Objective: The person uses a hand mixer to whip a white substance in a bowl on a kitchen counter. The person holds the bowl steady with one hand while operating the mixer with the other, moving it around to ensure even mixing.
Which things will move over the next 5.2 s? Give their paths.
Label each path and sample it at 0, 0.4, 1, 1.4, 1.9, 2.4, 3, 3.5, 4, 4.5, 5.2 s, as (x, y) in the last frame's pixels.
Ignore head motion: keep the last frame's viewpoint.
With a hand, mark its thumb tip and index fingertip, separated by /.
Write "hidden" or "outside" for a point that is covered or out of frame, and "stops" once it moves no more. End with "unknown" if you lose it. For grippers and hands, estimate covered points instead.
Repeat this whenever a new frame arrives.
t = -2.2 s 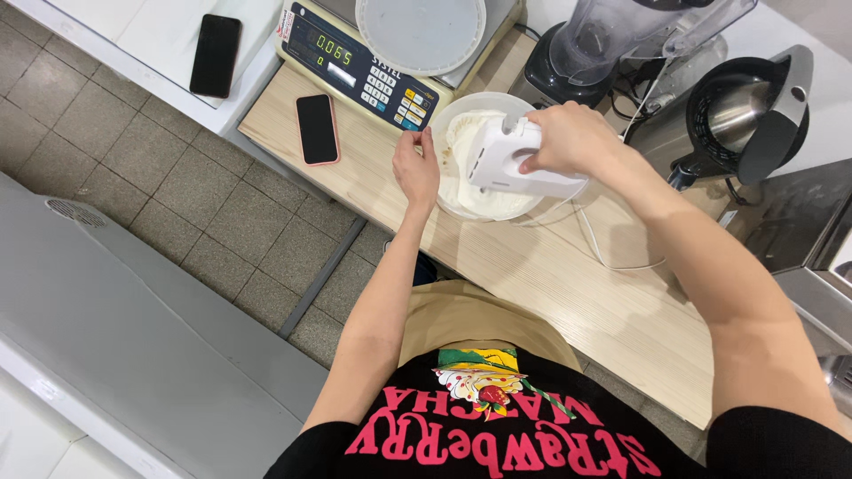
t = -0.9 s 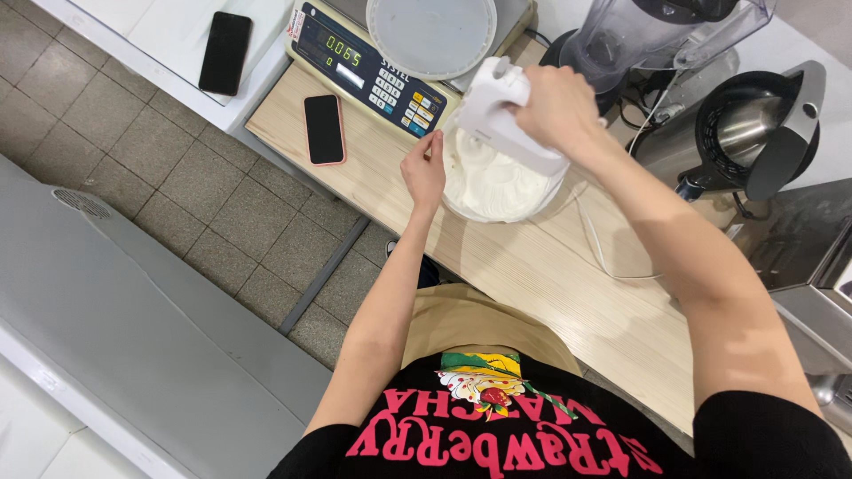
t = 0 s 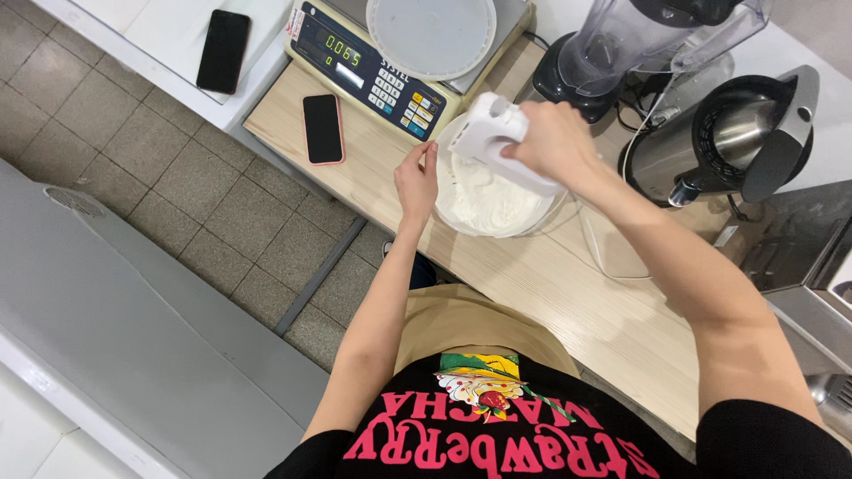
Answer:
white hand mixer: (501, 144) (524, 199) (487, 150) (550, 178) (489, 166) (522, 148) (503, 170) (498, 167) (499, 158) (504, 149) (503, 171)
right hand: (499, 158)/(521, 133) (521, 208)/(541, 178) (489, 153)/(502, 130) (548, 184)/(566, 158) (490, 177)/(506, 149) (528, 159)/(539, 126) (504, 174)/(520, 139) (486, 170)/(524, 136) (486, 162)/(527, 133) (493, 153)/(533, 135) (504, 185)/(514, 147)

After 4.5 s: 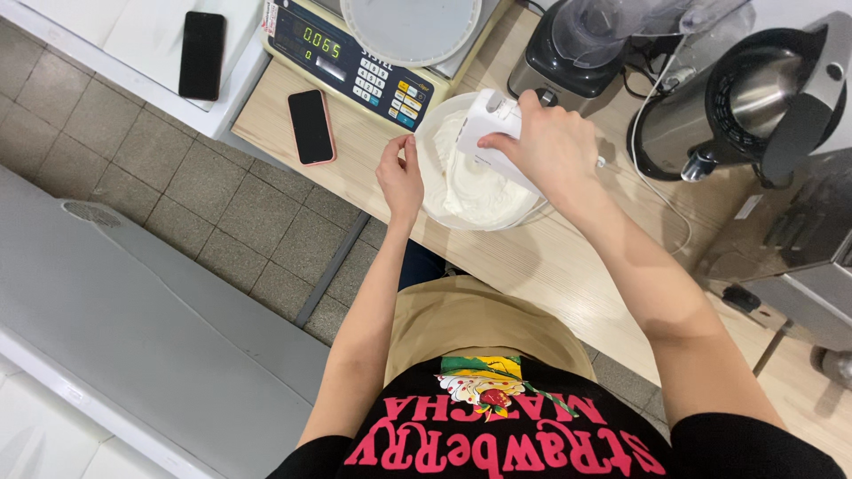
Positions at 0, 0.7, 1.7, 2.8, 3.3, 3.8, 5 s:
white hand mixer: (497, 137) (497, 161) (541, 182) (497, 170) (555, 166) (504, 131) (510, 163)
left hand: (409, 140)/(413, 138) (410, 138)/(413, 136) (411, 138)/(412, 135) (419, 142)/(421, 138) (415, 162)/(415, 146) (424, 204)/(405, 182) (448, 123)/(443, 129)
right hand: (484, 143)/(528, 119) (499, 176)/(508, 133) (540, 197)/(553, 162) (497, 179)/(511, 140) (548, 183)/(573, 142) (508, 148)/(529, 118) (509, 175)/(535, 138)

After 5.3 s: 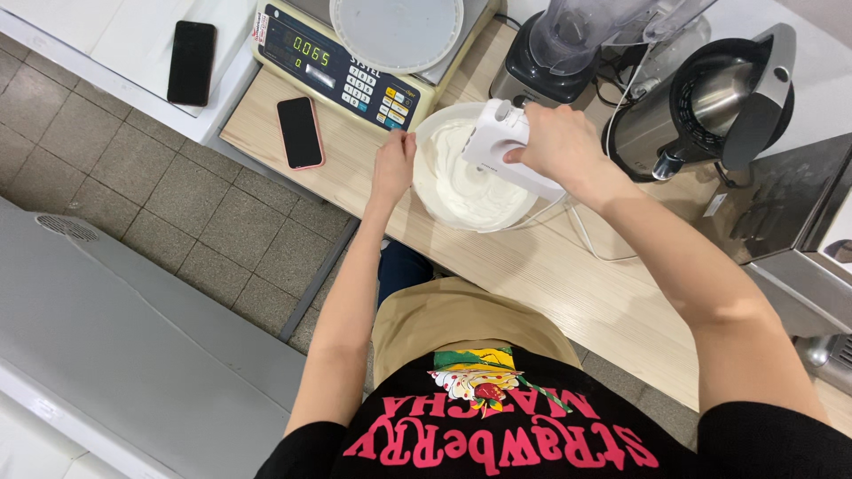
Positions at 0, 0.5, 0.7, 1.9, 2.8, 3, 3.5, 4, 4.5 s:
white hand mixer: (506, 148) (523, 155) (524, 155) (532, 156) (511, 176) (520, 162) (499, 154) (497, 162) (492, 162)
left hand: (413, 134)/(413, 143) (384, 155)/(390, 162) (397, 155)/(395, 152) (410, 157)/(414, 135) (411, 156)/(415, 136) (414, 157)/(416, 136) (417, 154)/(416, 140) (416, 151)/(416, 130) (411, 151)/(412, 134)
right hand: (507, 158)/(532, 123) (522, 164)/(550, 133) (523, 162)/(549, 131) (529, 159)/(551, 130) (509, 186)/(523, 153) (520, 174)/(540, 141) (483, 150)/(519, 118) (502, 103)/(514, 115) (496, 102)/(510, 115)

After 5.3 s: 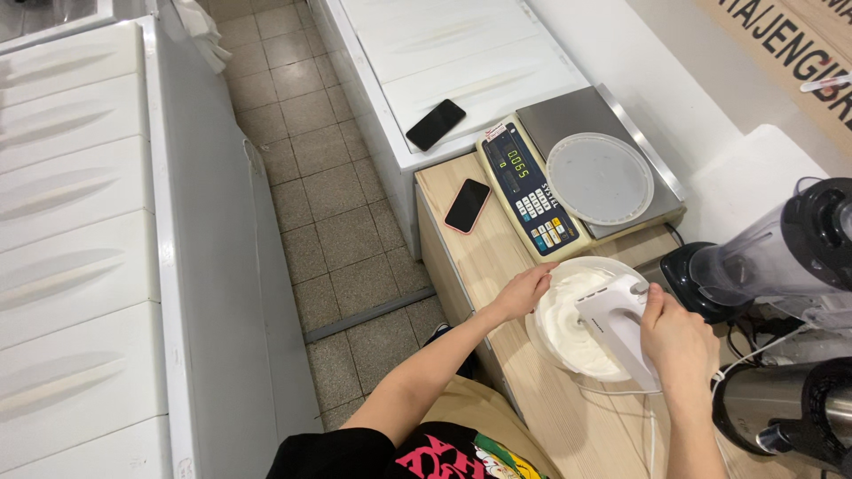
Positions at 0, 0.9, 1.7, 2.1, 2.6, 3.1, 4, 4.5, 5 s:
right hand: (656, 287)/(654, 303) (653, 289)/(655, 308) (651, 287)/(651, 315) (652, 287)/(652, 315) (648, 288)/(650, 317) stops

